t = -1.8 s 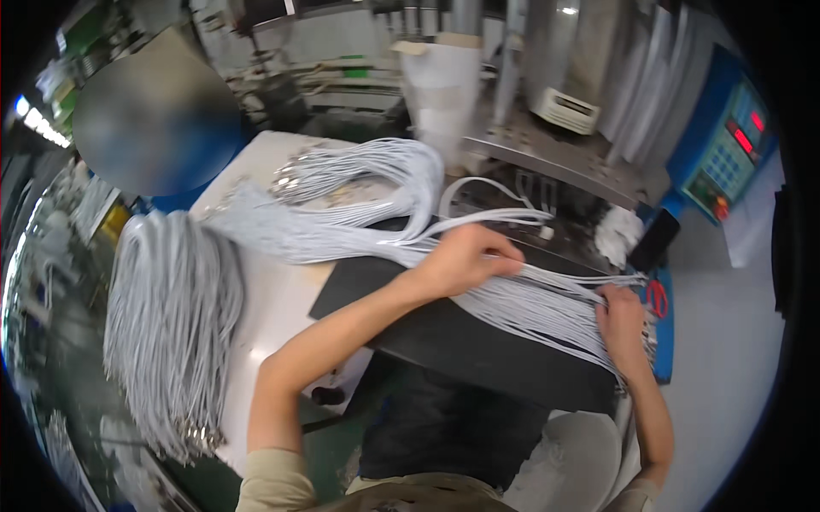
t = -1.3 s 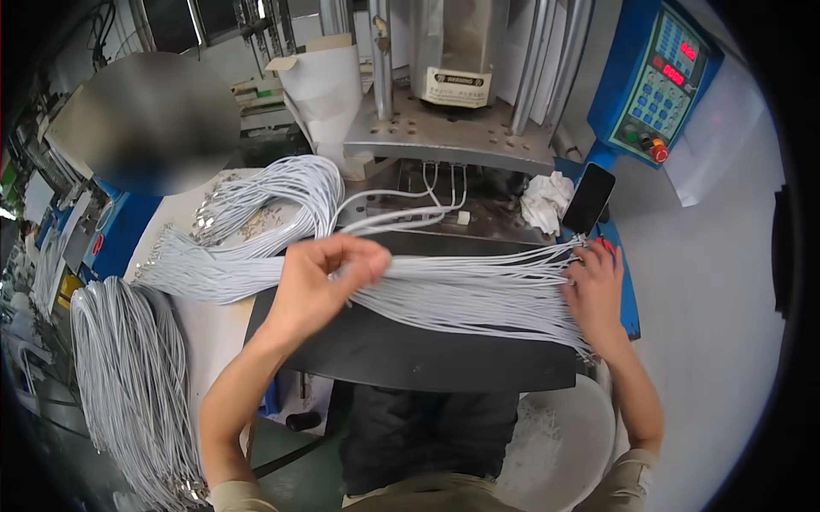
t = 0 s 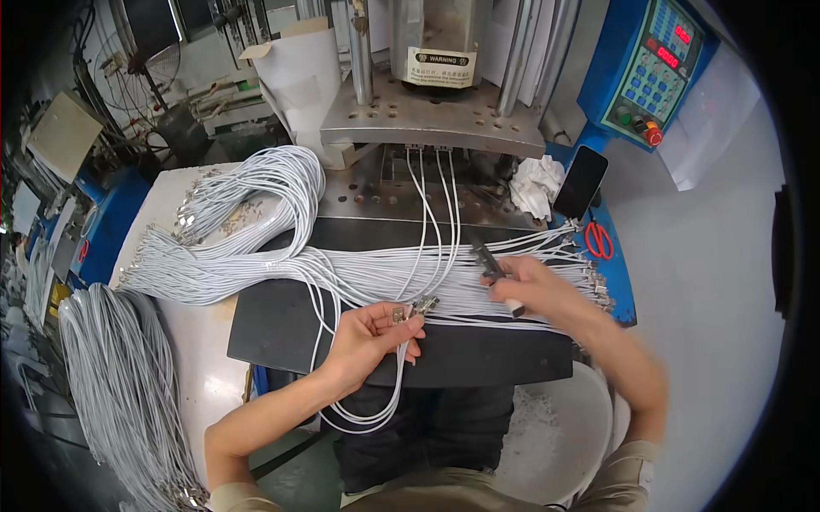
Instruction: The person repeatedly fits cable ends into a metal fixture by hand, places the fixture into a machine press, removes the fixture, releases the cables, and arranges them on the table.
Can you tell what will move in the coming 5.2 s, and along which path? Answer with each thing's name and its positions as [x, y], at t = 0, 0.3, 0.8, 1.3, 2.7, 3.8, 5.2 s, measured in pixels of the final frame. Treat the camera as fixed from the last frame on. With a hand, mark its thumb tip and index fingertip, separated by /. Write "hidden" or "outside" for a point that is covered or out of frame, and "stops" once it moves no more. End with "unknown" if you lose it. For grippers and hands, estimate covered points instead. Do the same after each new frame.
metal bar fixture: [495, 271] [435, 271] [429, 295] [427, 301] [495, 230] [490, 251] hidden
metal bar fixture: [432, 147] [432, 147] [432, 147] [432, 147] [432, 147] [418, 194] [372, 193]
small bunch of white cables: [438, 250] [438, 250] [438, 250] [438, 250] [442, 233] [345, 337] hidden
small bunch of white cables: [363, 422] [363, 425] [373, 420] [384, 426] [422, 377] [428, 386] [454, 259]
left hand: [416, 318]/[419, 322] [420, 328]/[420, 332] [423, 336]/[428, 335] [417, 336]/[421, 331] [452, 214]/[454, 220] [328, 290]/[327, 306] [464, 205]/[443, 202]
right hand: [488, 294]/[495, 285] [431, 279]/[437, 293] [431, 295]/[429, 313] [433, 346]/[438, 309] [502, 244]/[505, 232] [422, 192]/[454, 193] [464, 146]/[462, 130]

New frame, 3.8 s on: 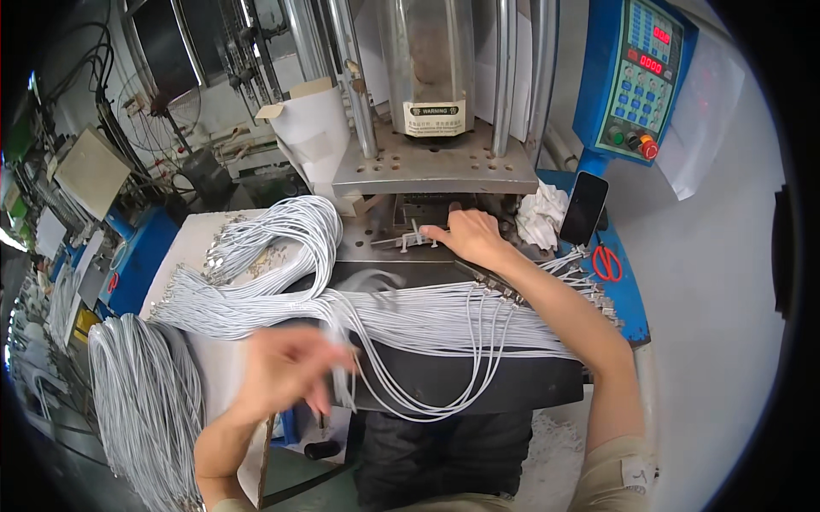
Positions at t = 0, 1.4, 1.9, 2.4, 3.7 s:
metal bar fixture: [416, 238] [371, 241] stops
small bunch of white cables: [429, 412] [460, 295] [459, 294] [457, 298] [461, 286]
left hand: [336, 328]/[337, 342] [466, 243]/[446, 241] [470, 260]/[438, 215] [364, 433]/[360, 434] [481, 466]/[506, 456]
right hand: [426, 234]/[457, 232] [466, 184]/[463, 170] [462, 215]/[448, 187] [510, 422]/[496, 375] [466, 284]/[460, 275]

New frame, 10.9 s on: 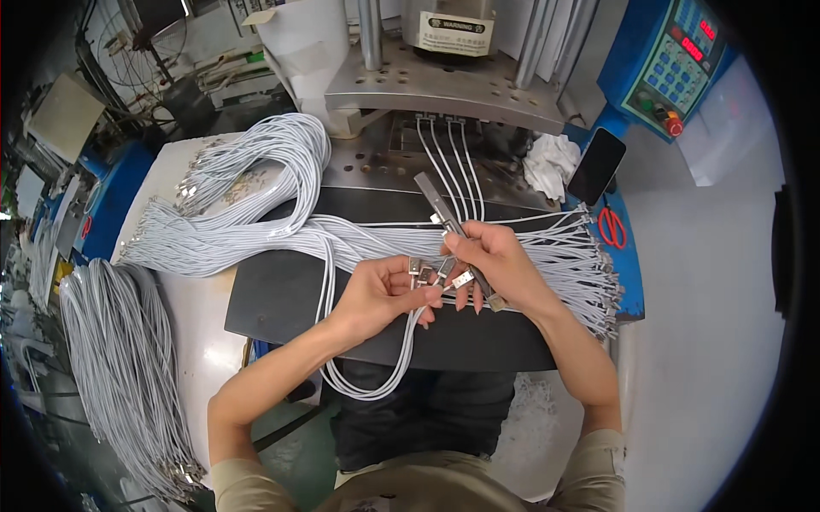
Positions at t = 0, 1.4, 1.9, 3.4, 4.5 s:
metal bar fixture: [459, 239] [450, 252] [444, 259] [508, 239] [501, 226]
small bunch of white cables: [464, 205] [464, 205] [464, 205] [428, 201] hidden
small bunch of white cables: [365, 392] [366, 408] [371, 407] [414, 368] [428, 362]
left hand: [435, 293]/[436, 284] [425, 287]/[423, 291] [421, 276]/[431, 305] [431, 182]/[436, 197] [509, 304]/[497, 281]
right hand: [450, 238]/[448, 254] [440, 298]/[445, 265] [438, 283]/[442, 273] [462, 100]/[473, 96] [524, 229]/[537, 236]

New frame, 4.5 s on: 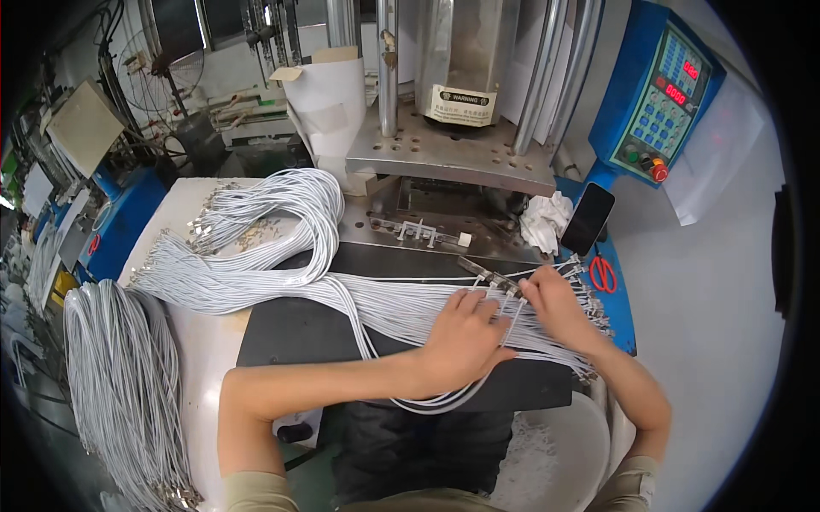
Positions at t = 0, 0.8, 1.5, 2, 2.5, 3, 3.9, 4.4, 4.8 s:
small bunch of white cables: [433, 404] [456, 294] [462, 292] [462, 292] [462, 292] [461, 280] [471, 274] stops
small bunch of white cables: hidden hidden hidden hidden hidden hidden [406, 272] [447, 282] [458, 285]
left hand: [508, 351]/[498, 331] [470, 221]/[453, 215] [413, 459]/[437, 415] [325, 399]/[343, 428] [334, 397]/[351, 428] [474, 448]/[500, 443] [373, 271]/[368, 263] [368, 284]/[358, 271] [363, 280]/[356, 269]
right hand: [522, 283]/[535, 288] [477, 188]/[474, 170] [495, 375]/[479, 333] [521, 405]/[503, 370] [517, 420]/[504, 368] [472, 283]/[458, 266] [442, 286]/[436, 260] [555, 284]/[552, 271] [598, 290]/[593, 278]

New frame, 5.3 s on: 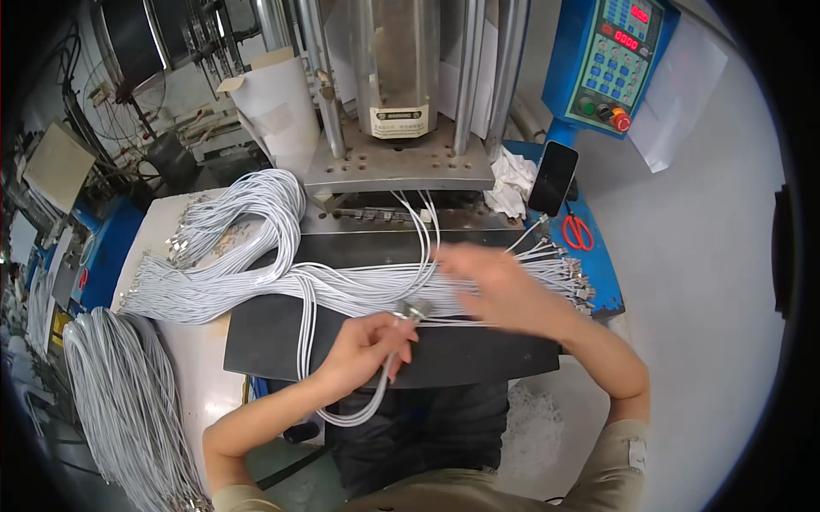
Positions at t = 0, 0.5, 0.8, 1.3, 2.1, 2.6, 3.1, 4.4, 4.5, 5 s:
metal bar fixture: [384, 215] [407, 235] [462, 268] [414, 282] [415, 300] [412, 309] [491, 258] [466, 250] [466, 250] [477, 248]
metal bar fixture: hidden hidden hidden hidden hidden [404, 161] [404, 161] [384, 216] stops
small bunch of white cables: [427, 250] [427, 250] [427, 250] [427, 250] [427, 250] [427, 250] [427, 250] [331, 327] [278, 316] hidden
small bunch of white cables: [346, 417] [339, 416] [342, 417] [342, 418] [349, 425] [353, 427] [415, 386] [406, 380] stops
left hand: [414, 330]/[418, 345] [388, 318]/[388, 326] [396, 323]/[392, 330] [401, 333]/[405, 335] [395, 328]/[405, 346] [387, 319]/[408, 344] [383, 262]/[379, 249] [327, 312]/[331, 332] [247, 253]/[256, 270] [352, 236]/[341, 259]
right hand: [463, 280]/[447, 252] [450, 248]/[452, 227] [458, 287]/[459, 288] [406, 280]/[410, 301] [409, 329]/[413, 302] [407, 325]/[411, 308] [490, 262]/[493, 252] [392, 205]/[424, 200] [394, 210]/[426, 204] [486, 256]/[500, 249]

